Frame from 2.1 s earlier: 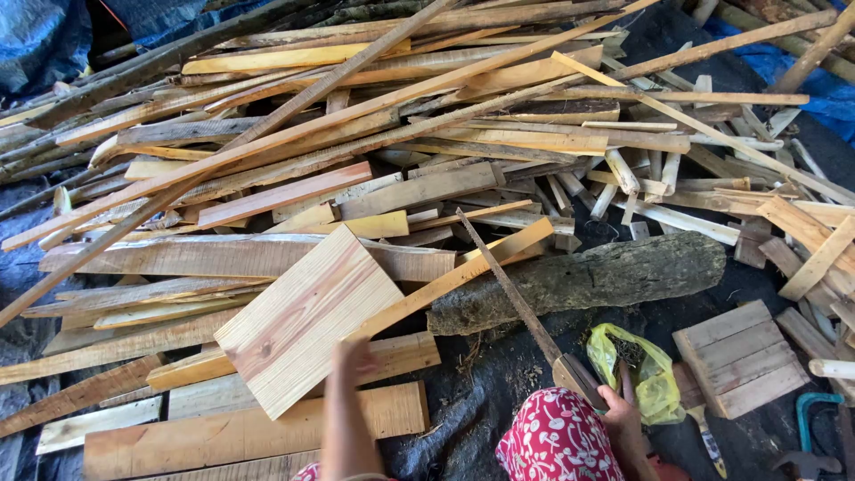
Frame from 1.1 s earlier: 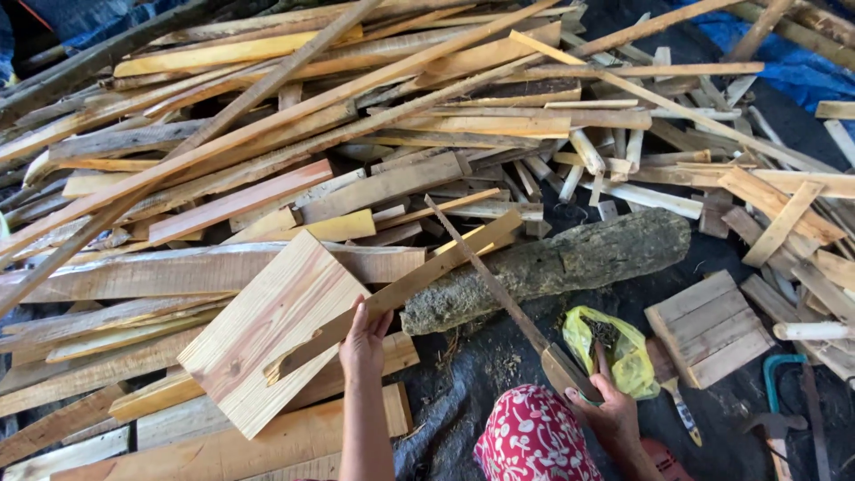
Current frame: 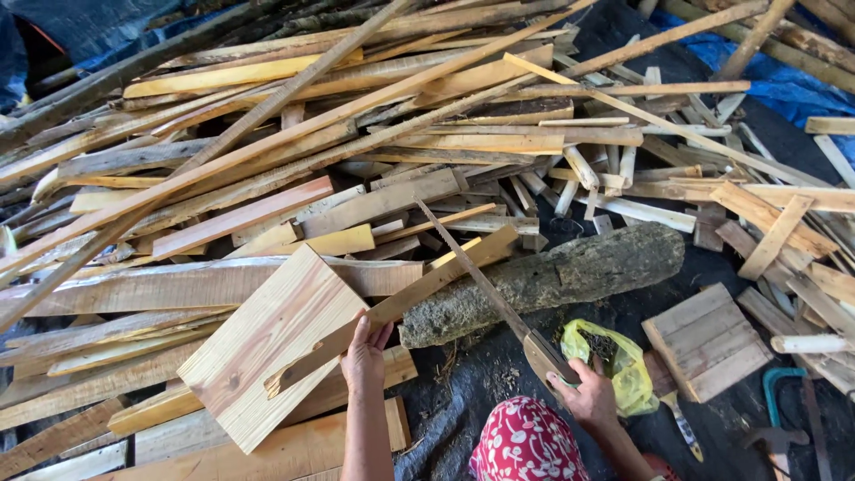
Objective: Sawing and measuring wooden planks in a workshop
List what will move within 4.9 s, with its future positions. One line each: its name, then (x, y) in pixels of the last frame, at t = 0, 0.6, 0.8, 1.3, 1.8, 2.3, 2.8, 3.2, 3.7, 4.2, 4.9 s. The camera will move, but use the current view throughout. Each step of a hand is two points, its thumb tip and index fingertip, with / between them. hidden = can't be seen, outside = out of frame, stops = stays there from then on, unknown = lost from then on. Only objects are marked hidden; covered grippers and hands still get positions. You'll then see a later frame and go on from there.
hand saw with wooden handle: (510, 315) (508, 316) (524, 340) (525, 343) (523, 341) (524, 343) (520, 335) (511, 317) (509, 317) (512, 320) (529, 348)
right hand: (552, 381)/(566, 376) (549, 383)/(562, 385) (577, 416)/(583, 418) (574, 420)/(582, 416) (574, 415)/(593, 404) (576, 417)/(580, 418) (570, 408)/(575, 412) (553, 384)/(563, 370) (555, 389)/(566, 379) (555, 388)/(572, 400) (575, 417)/(581, 411)

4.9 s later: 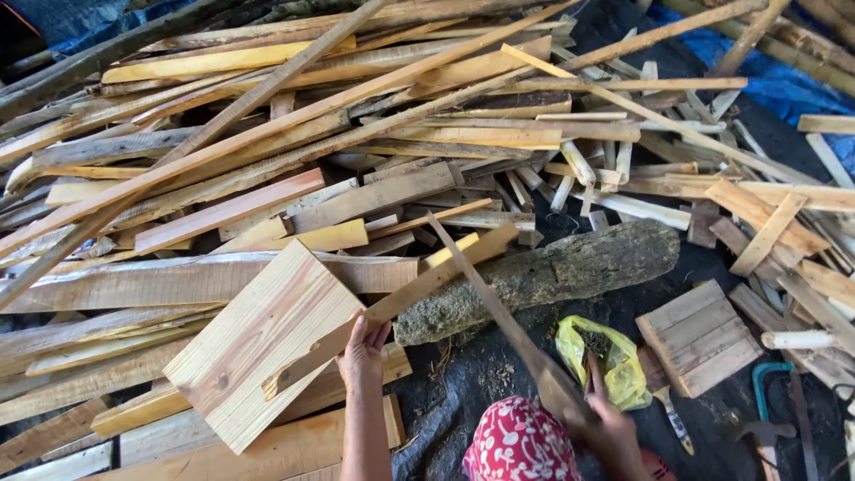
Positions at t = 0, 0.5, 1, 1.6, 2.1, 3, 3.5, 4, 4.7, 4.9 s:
hand saw with wooden handle: (522, 345) (512, 329) (507, 320) (489, 296) (494, 307) (490, 300) (498, 319) (502, 325) (498, 314) (502, 324)
right hand: (569, 414)/(574, 407) (561, 399)/(580, 384) (550, 389)/(565, 394) (531, 362)/(545, 362) (533, 366)/(543, 368) (533, 365)/(548, 371) (536, 377)/(545, 377) (543, 393)/(554, 396) (537, 373)/(555, 354) (542, 390)/(561, 399)

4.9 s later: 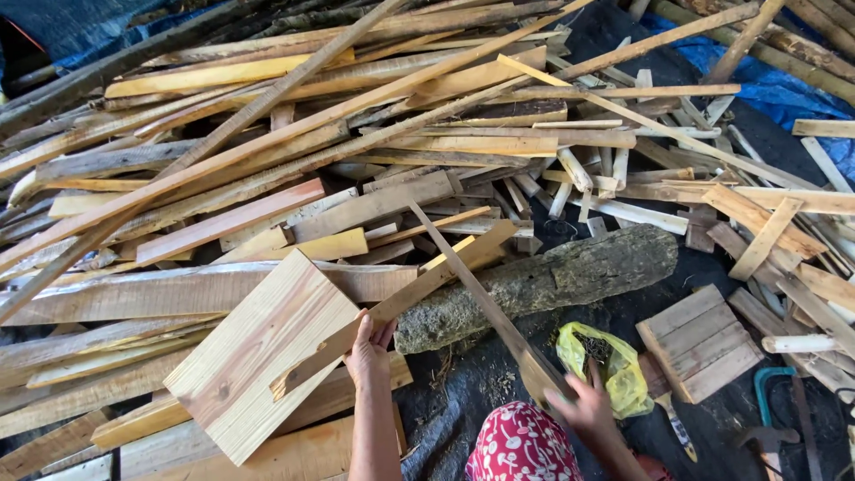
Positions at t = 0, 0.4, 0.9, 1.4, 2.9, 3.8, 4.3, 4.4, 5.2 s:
hand saw with wooden handle: (505, 329) (491, 307) (502, 326) (502, 326) (512, 342) (513, 346) (512, 335) (531, 297) (627, 206)
right hand: (546, 394)/(565, 403) (537, 372)/(545, 370) (548, 395)/(552, 382) (550, 403)/(557, 374) (570, 425)/(576, 425) (626, 408)/(628, 407) (562, 418)/(566, 408) (575, 389)/(586, 398) (607, 250)/(624, 250)

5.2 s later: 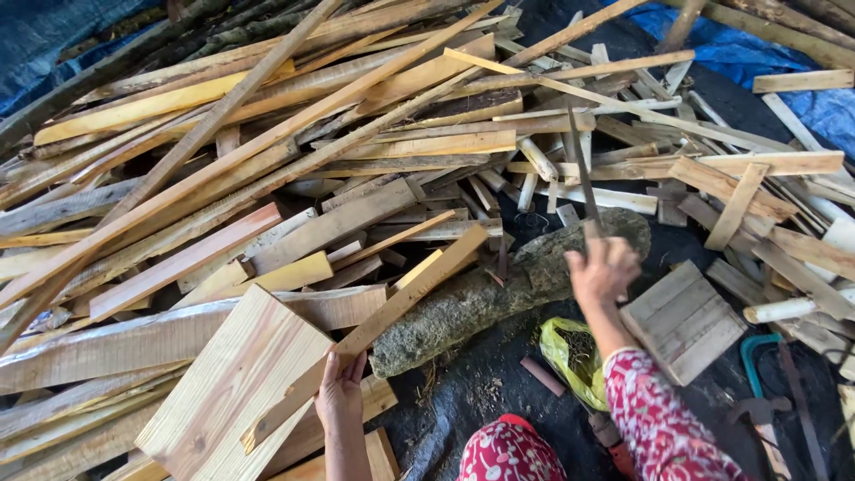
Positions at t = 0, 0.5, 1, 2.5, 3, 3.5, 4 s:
hand saw with wooden handle: (588, 196) (574, 213) stops
thin wooden slat with jagged end: (366, 334) (367, 335) (377, 346) (391, 326) stops
rolled brown sandpaper: (502, 259) (504, 254) (365, 355) (353, 350) (379, 312) (387, 306) (350, 356)
left hand: (330, 357)/(335, 352) (329, 359)/(334, 349) (338, 377)/(346, 359) (349, 374)/(361, 351) (352, 374)/(357, 355) (353, 373)/(361, 359) (340, 379)/(366, 380)
right hand: (574, 244)/(590, 243) (514, 272)/(507, 269) (397, 367)/(402, 360) (373, 359)/(348, 343) (393, 317)/(388, 322) (403, 306)/(411, 318) (371, 368)/(366, 368)

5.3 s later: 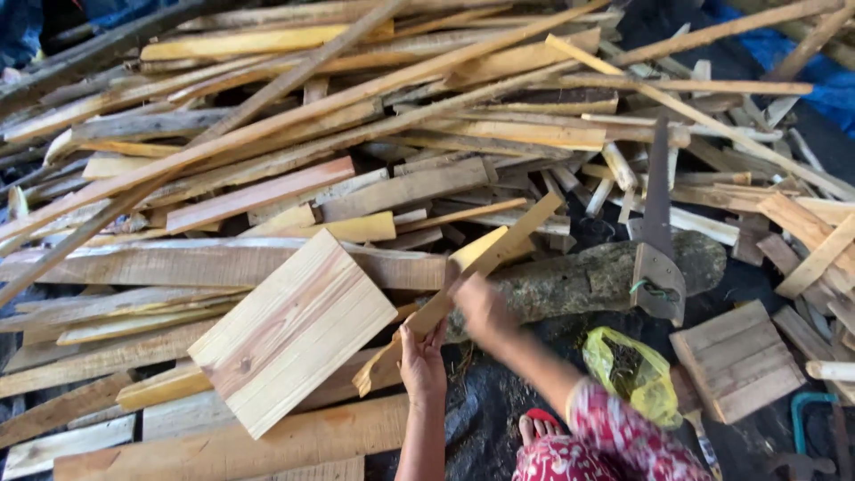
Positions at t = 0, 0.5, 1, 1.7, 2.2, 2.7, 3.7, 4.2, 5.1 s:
rolled brown sandpaper: (453, 277) (427, 304) (477, 248) (477, 247) (441, 297) (443, 299) (427, 305) (455, 292) (467, 263)
right hand: (461, 291)/(452, 298) (445, 312)/(440, 312) (489, 263)/(482, 258) (488, 256)/(483, 258) (453, 305)/(443, 310) (456, 300)/(444, 304) (442, 317)/(435, 324) (458, 291)/(459, 300) (471, 273)/(453, 255)

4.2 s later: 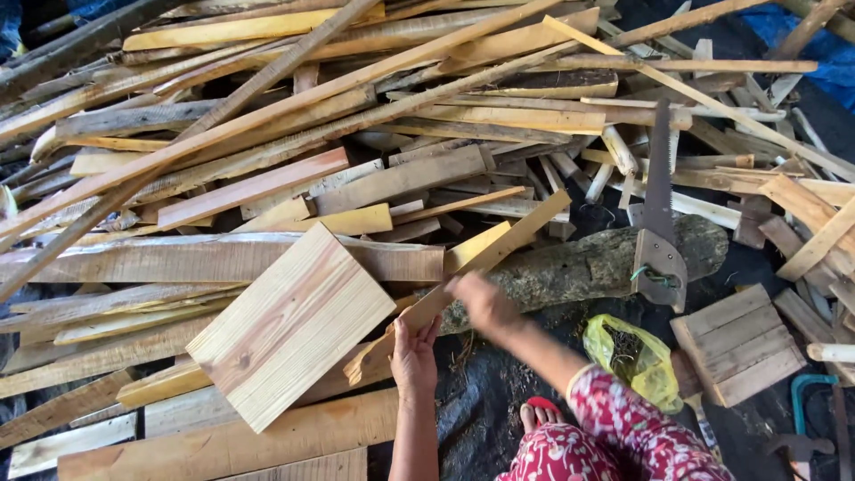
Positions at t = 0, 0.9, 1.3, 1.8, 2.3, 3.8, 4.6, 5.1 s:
rolled brown sandpaper: (450, 283) (462, 254) (454, 268) (430, 306) (482, 244) (463, 263) (421, 293) (460, 248)
left hand: (397, 324)/(409, 317) (403, 322)/(417, 310) (402, 322)/(413, 310) (400, 325)/(412, 309) (403, 323)/(415, 310) (389, 322)/(405, 306) (391, 310)/(401, 294) (388, 307)/(399, 296)
right hand: (453, 283)/(454, 292) (466, 265)/(447, 246) (459, 283)/(454, 287) (444, 312)/(439, 314) (485, 260)/(477, 258) (476, 267)/(471, 271) (439, 312)/(427, 306) (470, 267)/(466, 266)

